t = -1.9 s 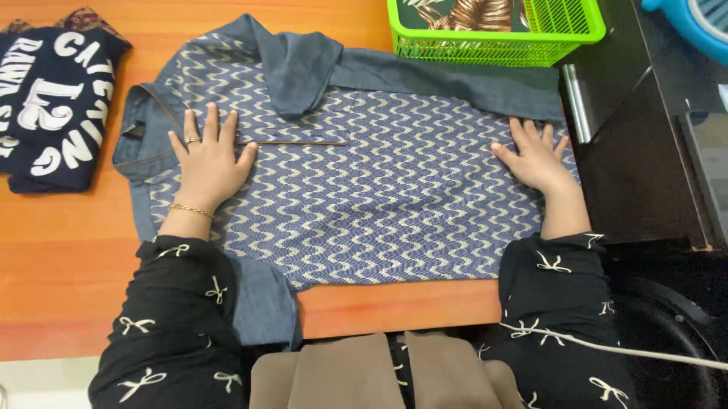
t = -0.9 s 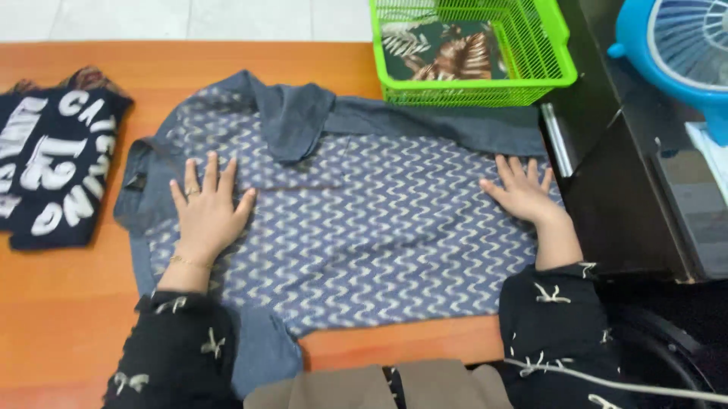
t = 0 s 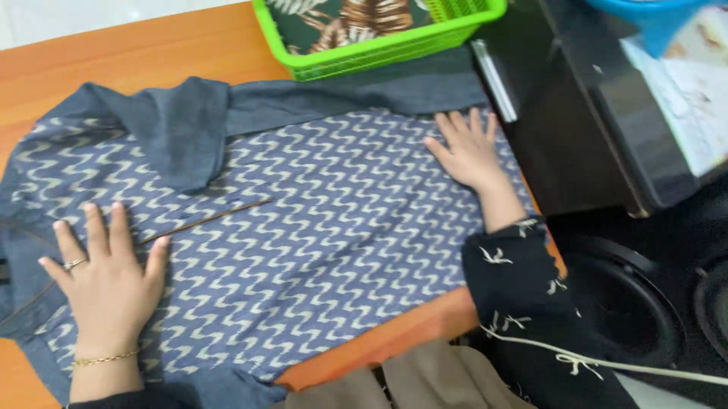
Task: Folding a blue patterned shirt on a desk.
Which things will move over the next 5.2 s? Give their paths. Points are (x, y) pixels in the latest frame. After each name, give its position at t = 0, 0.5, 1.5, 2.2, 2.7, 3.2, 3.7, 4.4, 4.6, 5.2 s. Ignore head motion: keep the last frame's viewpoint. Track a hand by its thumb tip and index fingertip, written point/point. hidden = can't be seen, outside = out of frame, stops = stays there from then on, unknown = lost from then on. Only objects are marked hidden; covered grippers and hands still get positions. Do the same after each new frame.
blue patterned shirt: (279, 222) (279, 222) (277, 223) (324, 240) stops
left hand: (166, 242)/(119, 216) (170, 232)/(123, 209) (162, 238)/(108, 212) (298, 317)/(271, 268) (316, 314)/(303, 265) (349, 344)/(343, 303) (358, 340)/(362, 290) (362, 333)/(363, 283) (364, 337)/(366, 289) (368, 340)/(397, 315)
right hand: (427, 141)/(439, 115) (425, 144)/(436, 120) (417, 134)/(429, 116) (382, 265)/(374, 227) (447, 204)/(441, 170) (424, 234)/(425, 190) (444, 224)/(435, 193) (377, 301)/(357, 264) (440, 222)/(433, 193) (456, 215)/(454, 188)

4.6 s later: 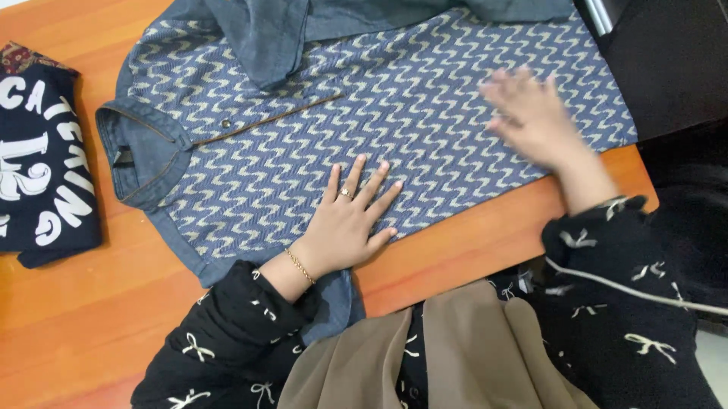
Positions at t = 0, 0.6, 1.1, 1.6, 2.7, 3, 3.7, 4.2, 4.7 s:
left hand: (394, 232)/(398, 185) (396, 232)/(427, 207) (405, 266)/(435, 243) (414, 282)/(449, 262) (422, 288)/(459, 283) (416, 284)/(451, 269) (411, 262)/(427, 235) (411, 265)/(425, 235) (428, 272)/(460, 257)
right hand: (487, 122)/(483, 87) (508, 114)/(509, 81) (516, 115)/(519, 83) (516, 115)/(521, 82) (381, 270)/(343, 239) (386, 242)/(343, 227) (425, 212)/(409, 198) (445, 161)/(438, 121) (531, 114)/(540, 80)

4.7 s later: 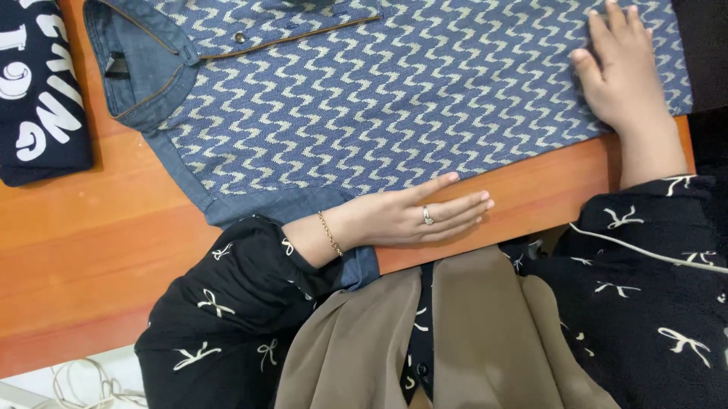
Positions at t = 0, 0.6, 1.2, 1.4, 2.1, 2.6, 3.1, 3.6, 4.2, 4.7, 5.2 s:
left hand: (447, 230)/(486, 215) (421, 198)/(439, 163) (416, 198)/(434, 168) (414, 201)/(431, 169) (415, 196)/(431, 169) (411, 167)/(404, 109) stops
right hand: (576, 55)/(592, 13) (447, 120)/(437, 75) (525, 74)/(549, 23) (456, 136)/(456, 81) (506, 91)/(524, 40) (506, 85)/(503, 41) (559, 62)/(570, 18) (443, 144)/(439, 88) (536, 65)/(554, 17) (508, 88)/(505, 44) (488, 79)/(506, 11)

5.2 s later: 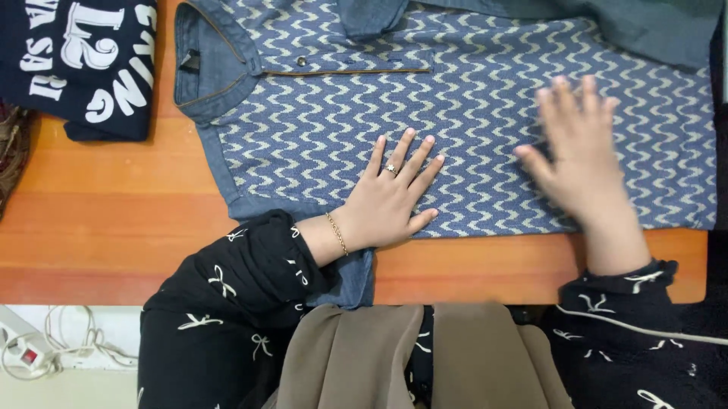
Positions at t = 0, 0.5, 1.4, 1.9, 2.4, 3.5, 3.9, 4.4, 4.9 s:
blue patterned shirt: (432, 95) (432, 95) (432, 95) (432, 95) (432, 95) (399, 119) (419, 123) (392, 109) (366, 113)
left hand: (433, 211)/(437, 158) (437, 210)/(441, 155) (497, 324)/(536, 318) unknown
right hand: (522, 144)/(549, 88) (587, 109)/(602, 68) (588, 102)/(609, 58) (591, 96)/(614, 51) (590, 101)/(611, 57) (642, 251)/(641, 236) (687, 277)/(686, 271) (683, 113)/(673, 118) (605, 101)/(629, 64)

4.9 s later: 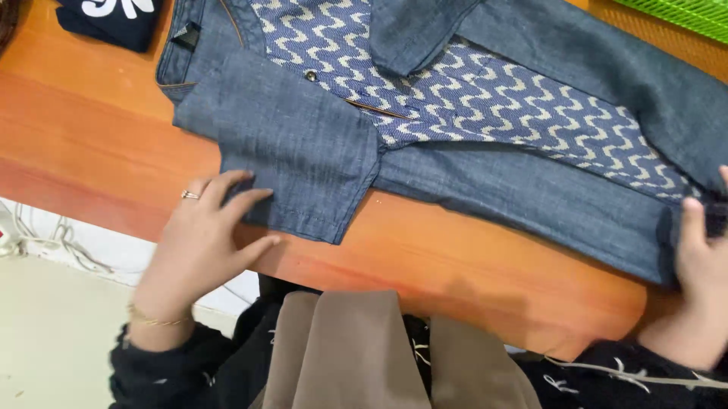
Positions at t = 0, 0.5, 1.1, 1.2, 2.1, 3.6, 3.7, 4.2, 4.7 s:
blue patterned shirt: (415, 119) (434, 111) (430, 108) (430, 108) (430, 108) (421, 111) (428, 108) (427, 91) (464, 122)
left hand: (268, 227)/(257, 193) (393, 155)/(391, 125) (493, 304)/(506, 283) (474, 301)/(507, 284) (481, 288)/(524, 241) (201, 98)/(190, 93) (203, 103)/(193, 98) (216, 117)/(206, 110) (405, 146)/(403, 86)
right hand: (679, 200)/(718, 171) (643, 213)/(676, 183) (521, 299)/(509, 274) (523, 286)/(513, 266) (670, 245)/(704, 207) outside outside (662, 194)/(719, 150) (590, 174)/(638, 129)

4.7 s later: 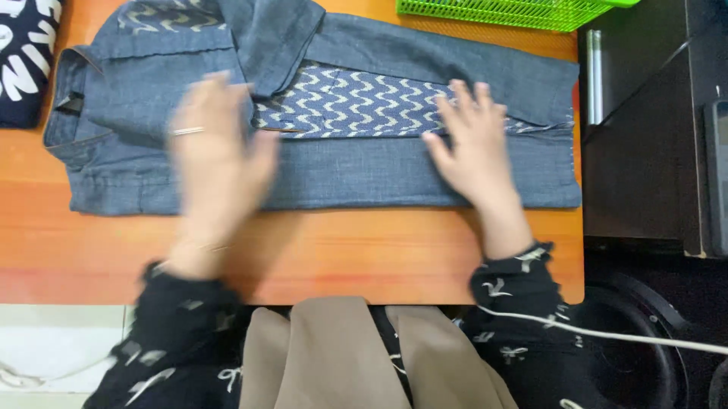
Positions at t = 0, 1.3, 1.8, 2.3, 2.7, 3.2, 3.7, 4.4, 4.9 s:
left hand: (265, 141)/(240, 93) (375, 126)/(364, 85) (374, 126)/(364, 86) (373, 126)/(364, 86) (374, 127)/(363, 87) (372, 124)/(362, 85) (373, 128)/(363, 87) stops
right hand: (427, 136)/(443, 95) (376, 103)/(390, 67) stops

